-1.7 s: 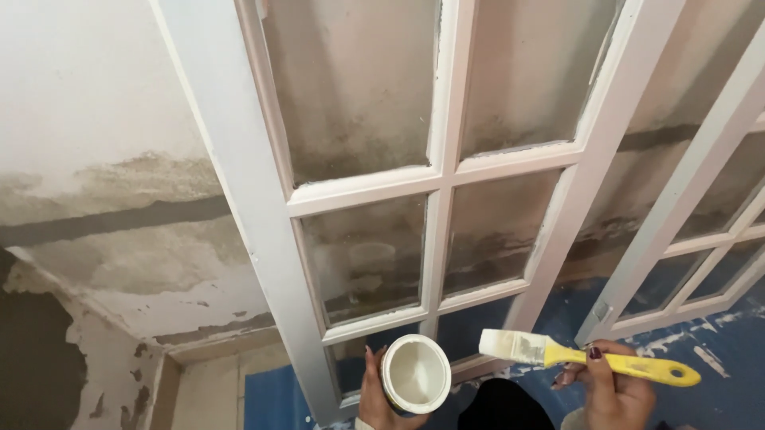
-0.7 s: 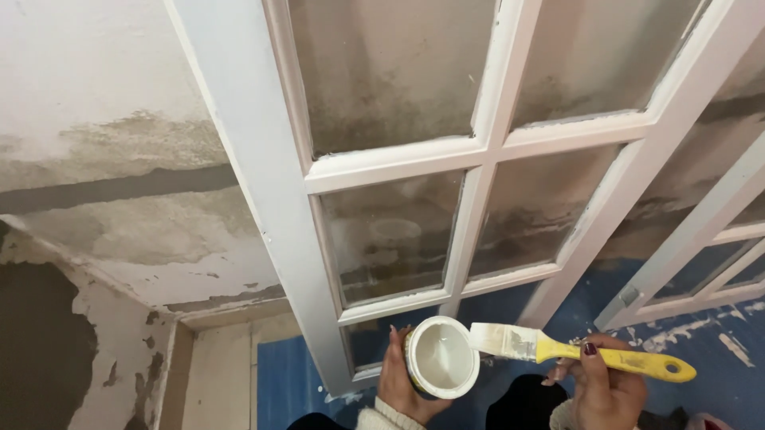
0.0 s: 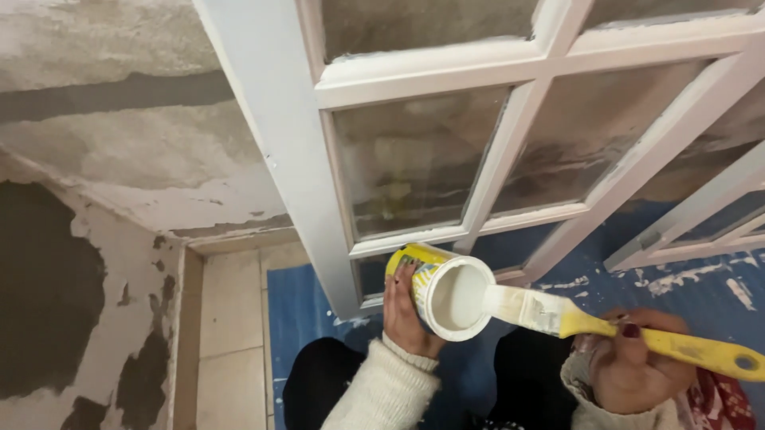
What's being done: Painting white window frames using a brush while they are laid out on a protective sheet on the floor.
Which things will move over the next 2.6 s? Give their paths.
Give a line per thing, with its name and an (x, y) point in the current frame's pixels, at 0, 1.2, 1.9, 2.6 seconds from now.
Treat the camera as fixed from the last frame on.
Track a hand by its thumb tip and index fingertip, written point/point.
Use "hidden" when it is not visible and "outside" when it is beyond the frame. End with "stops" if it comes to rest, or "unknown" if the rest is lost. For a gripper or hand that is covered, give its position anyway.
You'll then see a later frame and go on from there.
yellow-handled paintbrush: (619, 331) (501, 299) (538, 271) (515, 282)
right hand: (630, 332)/(619, 325) (487, 299)/(496, 293) (557, 257)/(550, 260) (528, 270)/(526, 271)

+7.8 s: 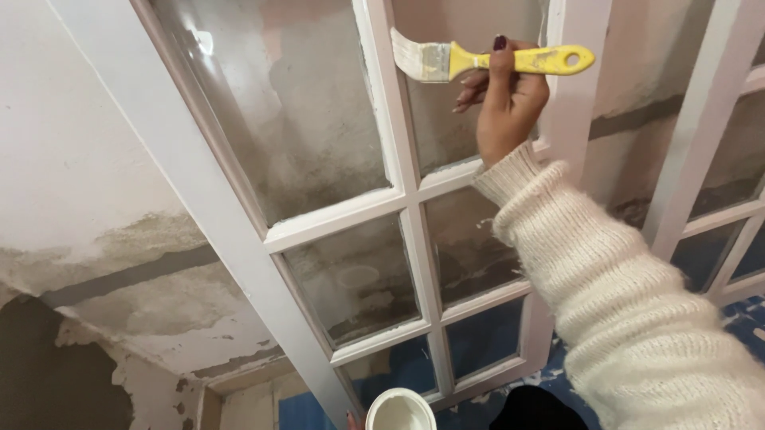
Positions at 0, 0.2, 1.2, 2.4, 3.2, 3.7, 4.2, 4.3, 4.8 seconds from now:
yellow paint can with white rim: (400, 414) (403, 418) (408, 412) (418, 405) (420, 399) (417, 409) (412, 412) (409, 413) (381, 388)
yellow-handled paintbrush: (491, 61) (497, 80) (492, 151) (501, 80) (508, 154) (506, 133) (535, 131) (568, 147) (466, 374)
left hand: (336, 402)/(375, 394) (341, 396)/(379, 389) (353, 389)/(385, 383) (362, 385)/(392, 379) (372, 382)/(383, 367) (424, 423)/(369, 389) outside/(379, 387) outside/(372, 391) (409, 406)/(344, 373)
right hand: (502, 51)/(491, 51) (506, 72)/(495, 71) (495, 139)/(491, 142) (510, 69)/(498, 80) (509, 148)/(504, 148) (503, 123)/(504, 128) (529, 129)/(532, 134) (572, 140)/(569, 147) (466, 376)/(461, 365)

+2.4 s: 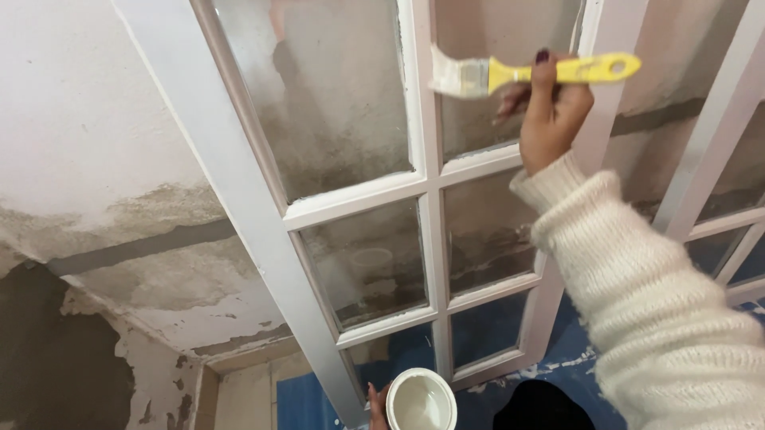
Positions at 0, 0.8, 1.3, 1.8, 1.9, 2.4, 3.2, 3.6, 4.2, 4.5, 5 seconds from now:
yellow paint can with white rim: (421, 403) (425, 396) (424, 405) (420, 408) (417, 408) (394, 381) (384, 376) (386, 376) (389, 370) (402, 404) (430, 415)
yellow-handled paintbrush: (533, 74) (534, 150) (532, 129) (563, 128) (600, 143) (485, 369) (426, 376) (423, 374) (457, 317) (555, 229) (556, 129)
left hand: (365, 380)/(395, 375) (376, 377)/(387, 363) (431, 420)/(376, 383) outside/(387, 382) outside/(380, 385) (421, 401)/(357, 365) (419, 399)/(353, 368) (421, 398)/(355, 366) (422, 392)/(340, 366) (388, 415)/(356, 380) outside/(400, 384)
right hand: (544, 63)/(528, 75) (536, 143)/(531, 144) (530, 118)/(530, 124) (558, 125)/(560, 130) (605, 136)/(600, 144) (486, 371)/(480, 360) (423, 388)/(418, 376) (419, 386)/(415, 373) (469, 294)/(467, 310) (577, 219)/(562, 228) (556, 124)/(553, 134)

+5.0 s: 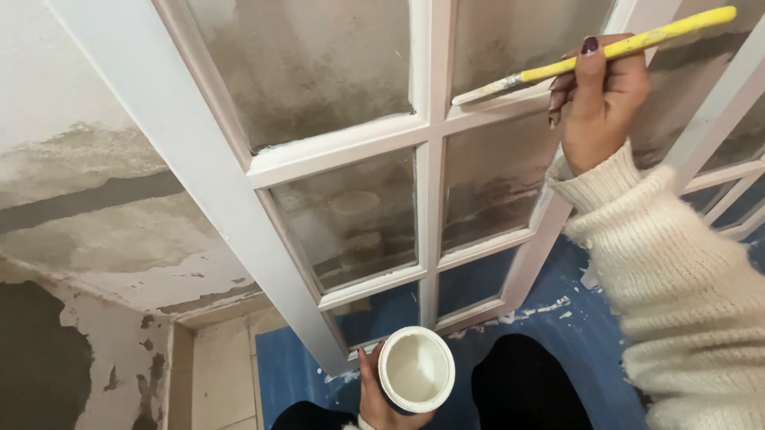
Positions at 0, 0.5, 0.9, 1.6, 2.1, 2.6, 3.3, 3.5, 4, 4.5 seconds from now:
yellow-handled paintbrush: (589, 57) (567, 62) (569, 56) (558, 57) (582, 50) (657, 43) (590, 43) (563, 44) (599, 47) (708, 34)
left hand: (431, 392)/(384, 340) (429, 397)/(374, 340) (429, 397)/(369, 340) (432, 399)/(369, 342) (429, 400)/(373, 340) (427, 400)/(365, 342) (431, 399)/(378, 340) (411, 383)/(374, 338) (415, 388)/(375, 339) (419, 388)/(376, 337)
right hand: (593, 50)/(583, 65) (566, 52)/(564, 64) (568, 53)/(566, 54) (546, 55)/(549, 60) (581, 37)/(581, 47) (676, 35)/(670, 34) (577, 44)/(582, 46) (555, 37)/(551, 40) (591, 38)/(588, 42) (703, 39)/(703, 32)

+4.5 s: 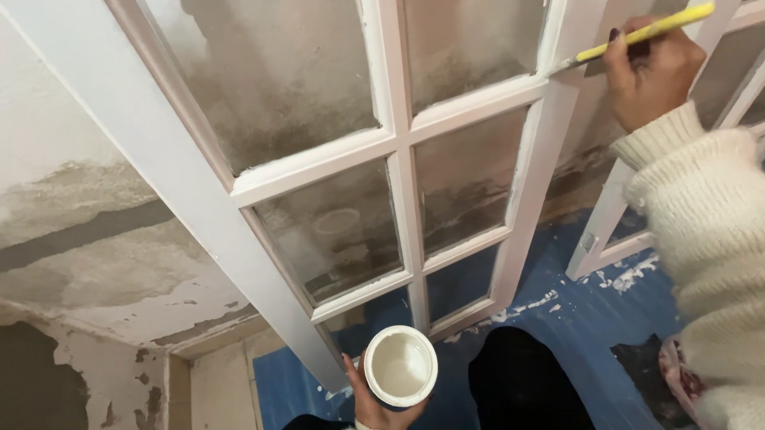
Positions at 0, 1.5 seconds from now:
yellow paint can with white rim: (400, 367) (423, 334)
yellow-handled paintbrush: (626, 39) (501, 338)
left hand: (413, 390)/(369, 346) (450, 363)/(384, 315)
right hand: (622, 43)/(622, 37) (493, 341)/(492, 328)

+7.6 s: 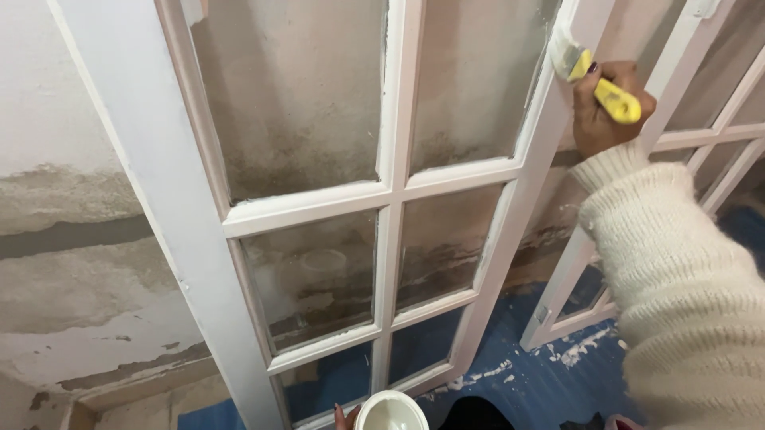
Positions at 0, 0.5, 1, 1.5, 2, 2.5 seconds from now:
yellow-handled paintbrush: (595, 81) (574, 131) (591, 135) (553, 158) (568, 148) (643, 142)
right hand: (597, 74)/(597, 76) (567, 120)/(575, 127) (589, 127)/(589, 132) (548, 149)/(554, 151) (562, 139)/(565, 141) (644, 140)/(644, 139)

